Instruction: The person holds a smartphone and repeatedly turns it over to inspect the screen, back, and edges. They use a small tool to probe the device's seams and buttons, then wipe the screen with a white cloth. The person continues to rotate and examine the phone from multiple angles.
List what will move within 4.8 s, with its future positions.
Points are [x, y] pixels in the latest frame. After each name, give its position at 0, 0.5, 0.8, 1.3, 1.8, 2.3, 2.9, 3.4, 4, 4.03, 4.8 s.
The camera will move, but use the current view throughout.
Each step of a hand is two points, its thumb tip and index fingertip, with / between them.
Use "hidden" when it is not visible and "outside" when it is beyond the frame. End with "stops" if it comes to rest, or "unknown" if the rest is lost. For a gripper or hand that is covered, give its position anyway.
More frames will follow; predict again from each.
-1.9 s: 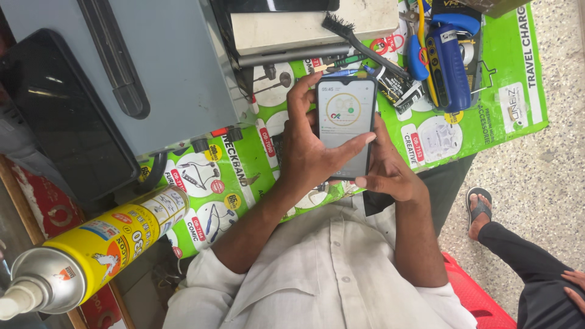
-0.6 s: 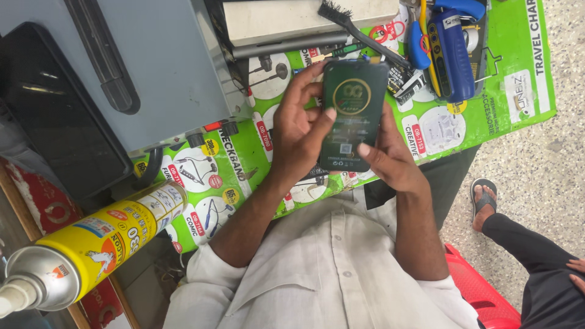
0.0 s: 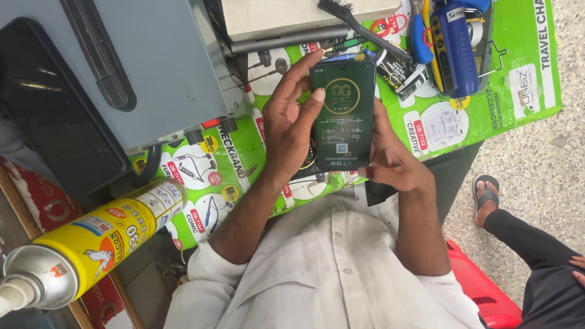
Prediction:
dark blue Oppo smartphone with printed screen film: [344, 115] [341, 120] [349, 114] [340, 123] [337, 129] [349, 121] [348, 114] [352, 116] [349, 117] [349, 118] [324, 131]
left hand: [323, 92]/[317, 52] [323, 107]/[318, 65] [325, 124]/[321, 51] [325, 108]/[316, 67] [318, 90]/[311, 78] [349, 132]/[321, 61] [334, 128]/[317, 52] [336, 130]/[320, 55] [336, 122]/[320, 56] [335, 121]/[320, 57] [338, 106]/[298, 80]
right hand: [365, 177]/[363, 92] [364, 180]/[361, 96] [369, 175]/[372, 90] [365, 178]/[360, 96] [363, 181]/[356, 101] [367, 172]/[368, 89] [372, 170]/[374, 80] [380, 130]/[376, 84] [371, 176]/[376, 82] [371, 177]/[375, 83] [359, 187]/[347, 99]

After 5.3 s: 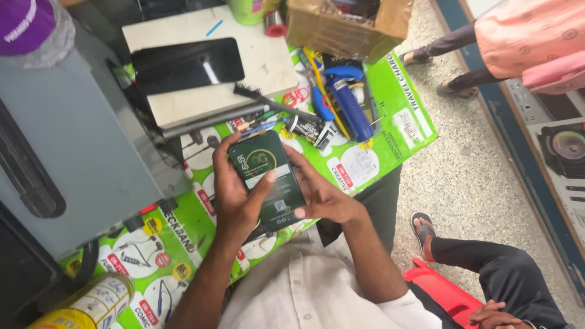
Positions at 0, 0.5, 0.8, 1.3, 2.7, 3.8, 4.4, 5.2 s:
dark blue Oppo smartphone with printed screen film: [268, 181] [274, 182] [276, 171] [268, 184] [266, 180] [268, 177] [267, 180] [258, 166]
left hand: [273, 174]/[239, 132] [256, 164]/[248, 141] [266, 183]/[243, 121] [244, 153]/[243, 145] [285, 178]/[237, 131] [260, 167]/[236, 132] [255, 183]/[236, 141] [209, 163]/[211, 138]
right hand: [299, 217]/[283, 150] [296, 208]/[283, 146] [298, 200]/[293, 135] [292, 206]/[279, 147] [297, 165]/[276, 166] [304, 162]/[273, 158] [304, 167]/[274, 162] [268, 215]/[280, 141]

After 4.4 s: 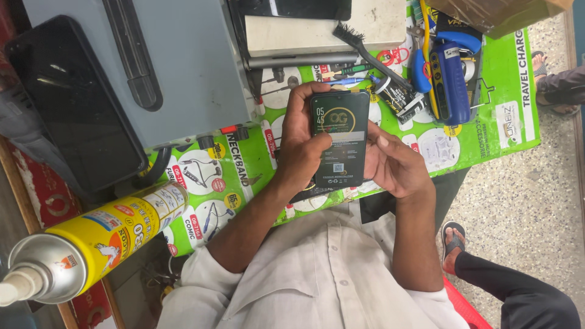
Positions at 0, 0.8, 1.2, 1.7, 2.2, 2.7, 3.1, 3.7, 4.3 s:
dark blue Oppo smartphone with printed screen film: [339, 140] [340, 122] [341, 128] [343, 132] [344, 133] [347, 136] [343, 136] [344, 137] [384, 131]
left hand: [330, 138]/[327, 88] [297, 102]/[303, 77] [306, 111]/[306, 87] [323, 130]/[313, 88] [327, 124]/[315, 89] [321, 122]/[317, 93] [316, 114]/[314, 94] [307, 105]/[314, 93] [348, 124]/[352, 93]
right hand: [383, 138]/[346, 124] [330, 175]/[369, 102] [328, 174]/[380, 115] [329, 174]/[377, 119] [329, 175]/[378, 120] [334, 177]/[381, 119] [329, 177]/[377, 122] [329, 179]/[376, 121] [437, 161]/[359, 138]

